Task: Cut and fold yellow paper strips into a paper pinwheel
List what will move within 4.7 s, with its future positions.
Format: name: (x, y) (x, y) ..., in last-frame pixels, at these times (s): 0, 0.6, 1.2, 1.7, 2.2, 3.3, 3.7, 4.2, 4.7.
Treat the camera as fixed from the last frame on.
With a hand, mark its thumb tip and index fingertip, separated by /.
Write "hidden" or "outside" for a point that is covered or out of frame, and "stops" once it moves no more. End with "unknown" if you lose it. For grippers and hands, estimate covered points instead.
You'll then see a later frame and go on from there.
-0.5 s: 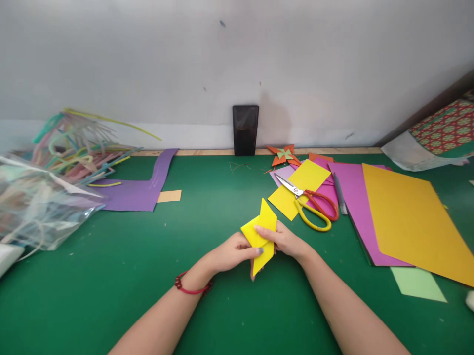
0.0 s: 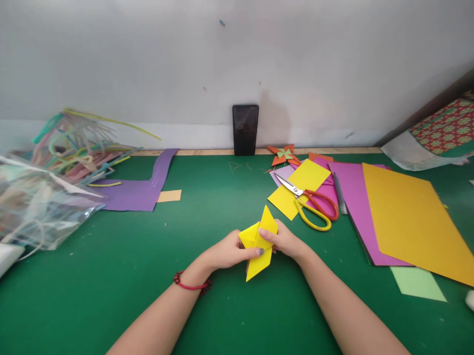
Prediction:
folded yellow paper pinwheel: (260, 241) (264, 249) (257, 230) (248, 216) (254, 211) (247, 208) (234, 201) (247, 214) (249, 213)
left hand: (263, 255)/(267, 252) (264, 247)/(264, 260) (256, 226)/(258, 245) (247, 216)/(246, 225) (235, 213)/(241, 205) (250, 219)/(237, 215) (237, 209)/(231, 206) (249, 218)/(238, 205) (247, 221)/(249, 210)
right hand: (256, 232)/(260, 243) (255, 236)/(265, 243) (255, 226)/(250, 229) (256, 222)/(254, 224) (252, 225)/(253, 223) (261, 211)/(253, 215) (258, 213)/(243, 205) (256, 222)/(247, 209) (261, 216)/(252, 212)

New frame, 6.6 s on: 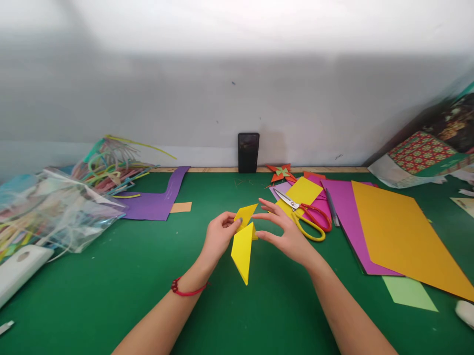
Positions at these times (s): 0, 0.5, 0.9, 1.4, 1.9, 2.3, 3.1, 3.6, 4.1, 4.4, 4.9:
folded yellow paper pinwheel: (244, 240) (246, 244) (250, 244) (250, 228) (247, 234) (248, 227) (254, 221) (251, 221) stops
left hand: (245, 219)/(241, 221) (250, 227)/(247, 226) (247, 217)/(246, 209) (248, 219)/(248, 220) (247, 220)/(245, 219) (248, 220)/(244, 219) (250, 225)/(248, 213) (244, 217)/(245, 216) (244, 219)/(244, 213) (248, 220)/(248, 213) (244, 215)/(240, 213)
right hand: (256, 233)/(252, 219) (249, 244)/(242, 233) (253, 242)/(247, 234) (256, 227)/(259, 225) (250, 245)/(253, 237) (256, 224)/(256, 228) (263, 214)/(265, 217) (257, 223)/(265, 230) (259, 221)/(264, 229) (255, 221)/(258, 227) (256, 222)/(253, 226)

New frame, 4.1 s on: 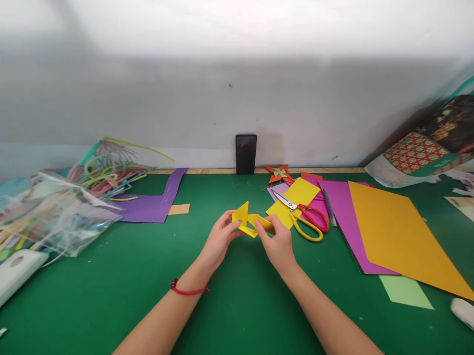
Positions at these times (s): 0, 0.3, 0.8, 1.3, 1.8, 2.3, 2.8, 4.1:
right hand: (257, 222)/(262, 230) (253, 222)/(257, 228) (254, 223)/(251, 227) (252, 224)/(249, 231) (248, 225)/(251, 229) (251, 225)/(248, 228) (248, 227)/(250, 227) (246, 236)/(241, 226)

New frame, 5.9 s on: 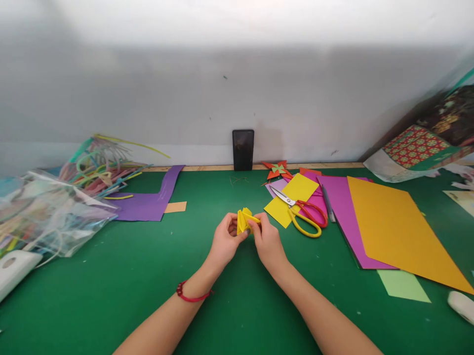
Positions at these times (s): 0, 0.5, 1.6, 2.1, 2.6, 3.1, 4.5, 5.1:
folded yellow paper pinwheel: (246, 220) (247, 221) (253, 224) (252, 225) (250, 220) (248, 224) (253, 223) (256, 224)
left hand: (251, 232)/(243, 222) (252, 227)/(243, 222) (253, 231)/(245, 232) (248, 227)/(247, 231) (247, 224)/(245, 229) (257, 230)/(252, 236) (254, 228)/(252, 241) (250, 233)/(250, 246)
right hand: (251, 220)/(251, 225) (251, 221)/(250, 222) (254, 216)/(253, 218) (252, 218)/(251, 221) (252, 218)/(244, 213) (252, 220)/(244, 215) (256, 216)/(257, 223) (254, 220)/(259, 225)

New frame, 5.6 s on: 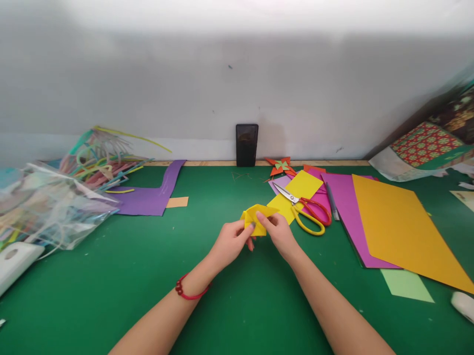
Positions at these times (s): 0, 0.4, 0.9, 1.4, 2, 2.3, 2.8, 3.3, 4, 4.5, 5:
folded yellow paper pinwheel: (257, 219) (257, 219) (250, 216) (250, 223) (255, 227) (250, 222) (244, 213) (246, 222) (247, 228) (246, 230) (245, 221)
left hand: (254, 224)/(253, 242) (254, 223)/(251, 234) (244, 216)/(244, 212) (247, 223)/(246, 226) (248, 233)/(254, 235) (246, 222)/(246, 220) (243, 213)/(239, 222) (251, 218)/(246, 234) (245, 213)/(242, 240) (246, 213)/(246, 236) (245, 217)/(242, 237)
right hand: (256, 214)/(254, 219) (259, 211)/(254, 217) (252, 220)/(249, 216) (252, 218)/(248, 220) (253, 218)/(250, 221) (255, 219)/(250, 221) (246, 225)/(244, 220) (248, 229)/(243, 226) (249, 234)/(243, 228) (248, 235)/(242, 233) (246, 226)/(244, 226)

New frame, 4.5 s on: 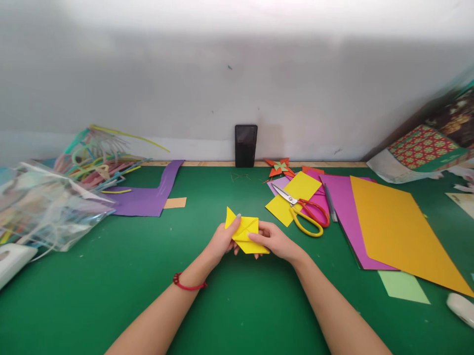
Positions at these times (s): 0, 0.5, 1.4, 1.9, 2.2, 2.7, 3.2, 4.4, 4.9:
folded yellow paper pinwheel: (245, 232) (244, 222) (248, 236) (249, 229) (248, 232) (248, 228) (249, 234) (251, 227) (252, 225)
left hand: (245, 214)/(244, 237) (244, 218)/(240, 238) (248, 226)/(241, 244) (254, 236)/(254, 232) (253, 236)/(252, 235) (252, 227)/(250, 233) (253, 235)/(245, 247) (250, 227)/(251, 229) (252, 229)/(250, 230)
right hand: (247, 236)/(241, 234) (245, 228)/(243, 228) (248, 226)/(251, 234) (252, 219)/(256, 228) (249, 224)/(253, 229) (251, 222)/(249, 228) (248, 230)/(249, 238) (249, 224)/(253, 240) (250, 223)/(258, 239)

